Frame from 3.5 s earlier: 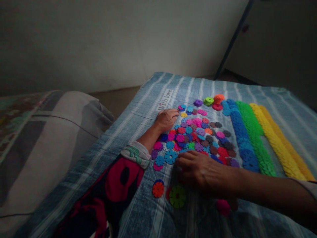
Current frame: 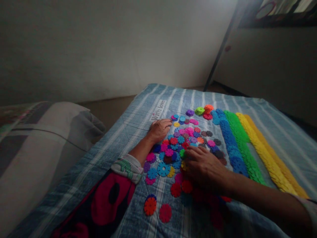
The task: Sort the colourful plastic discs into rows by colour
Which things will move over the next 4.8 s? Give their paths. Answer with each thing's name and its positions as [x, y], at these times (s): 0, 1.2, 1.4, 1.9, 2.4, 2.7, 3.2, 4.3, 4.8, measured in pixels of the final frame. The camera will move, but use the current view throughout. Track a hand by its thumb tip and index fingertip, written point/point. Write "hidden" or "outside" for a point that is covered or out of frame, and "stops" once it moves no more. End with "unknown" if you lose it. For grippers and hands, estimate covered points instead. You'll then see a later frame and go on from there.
large yellow plastic disc: [185, 165] [199, 161] [203, 157] [201, 171] [185, 224] stops
right hand: [184, 172]/[188, 171] [200, 158]/[196, 163] [206, 154]/[201, 159] [209, 173]/[203, 177] outside/[192, 235] [190, 182]/[187, 178] [182, 181]/[181, 180] [173, 158]/[174, 155] [186, 176]/[180, 167]

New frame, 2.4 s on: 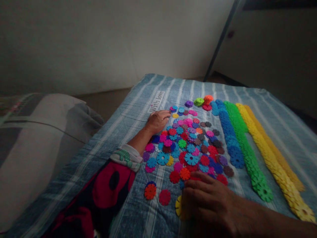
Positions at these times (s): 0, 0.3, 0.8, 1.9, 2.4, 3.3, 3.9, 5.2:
large yellow plastic disc: [182, 207] [183, 207] [183, 207] [183, 207] [183, 207] [182, 208] [232, 169] hidden
right hand: [191, 221]/[189, 216] [187, 170]/[185, 166] [180, 170]/[179, 169] [171, 148]/[172, 146] [184, 164]/[178, 157] [182, 216]/[181, 205] [236, 174]/[227, 164] [278, 211]/[258, 202]

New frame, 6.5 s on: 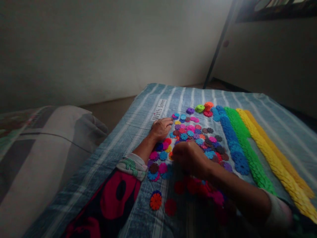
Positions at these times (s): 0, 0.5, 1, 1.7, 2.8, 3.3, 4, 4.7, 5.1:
small golden yellow disc: [171, 156] hidden hidden [257, 133] [312, 191] stops
small golden yellow disc: [169, 149] hidden hidden [257, 135] [315, 196] hidden hidden hidden hidden
small golden yellow disc: [178, 122] [178, 122] [178, 122] [178, 122] [178, 122] [178, 122] [176, 121] [247, 134] [310, 163]
right hand: [175, 156]/[176, 160] [170, 147]/[170, 147] [173, 141]/[172, 141] [259, 135]/[262, 137] unknown

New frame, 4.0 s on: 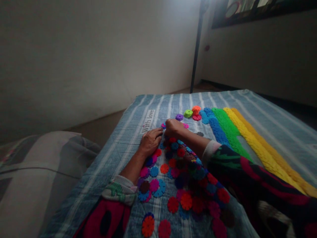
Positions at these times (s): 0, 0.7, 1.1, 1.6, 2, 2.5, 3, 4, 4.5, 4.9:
small golden yellow disc: [167, 131] [233, 137] [300, 159] outside [316, 188] [315, 190] outside outside stops
right hand: [168, 133]/[166, 128] [230, 137]/[236, 140] [292, 158]/[296, 163] outside [308, 190]/[310, 192] [305, 187]/[299, 194] [279, 183]/[267, 174] [196, 162]/[191, 162] stops

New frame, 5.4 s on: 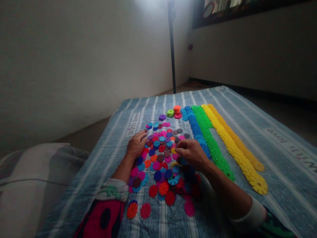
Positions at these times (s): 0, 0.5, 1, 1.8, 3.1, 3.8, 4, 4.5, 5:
small golden yellow disc: [174, 151] [175, 167] [174, 169] [172, 174] [258, 162] [261, 169] [262, 170] [260, 166] [259, 166]
right hand: [177, 151]/[175, 154] [179, 165]/[176, 169] [178, 170]/[176, 171] [175, 172]/[177, 174] [257, 160]/[260, 167] [261, 167]/[256, 167] [262, 169]/[256, 166] [262, 165]/[258, 167] [262, 165]/[258, 166]

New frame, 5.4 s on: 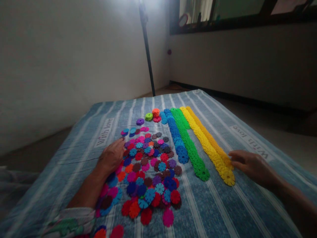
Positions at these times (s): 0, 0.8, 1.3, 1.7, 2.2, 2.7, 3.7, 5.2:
small golden yellow disc: [230, 163] [233, 170] stops
left hand: [123, 149]/[127, 143] [125, 149]/[129, 145] [133, 151]/[134, 144] [131, 151]/[134, 144] [128, 151]/[135, 146] [129, 151]/[134, 149] [150, 150]/[151, 150] [151, 141]/[155, 142]
right hand: [232, 161]/[228, 159] [160, 181]/[158, 183] [136, 189]/[136, 178] [142, 175]/[143, 165] [150, 194]/[148, 187] [160, 193]/[158, 187] [156, 192]/[155, 187] [155, 189]/[155, 185]

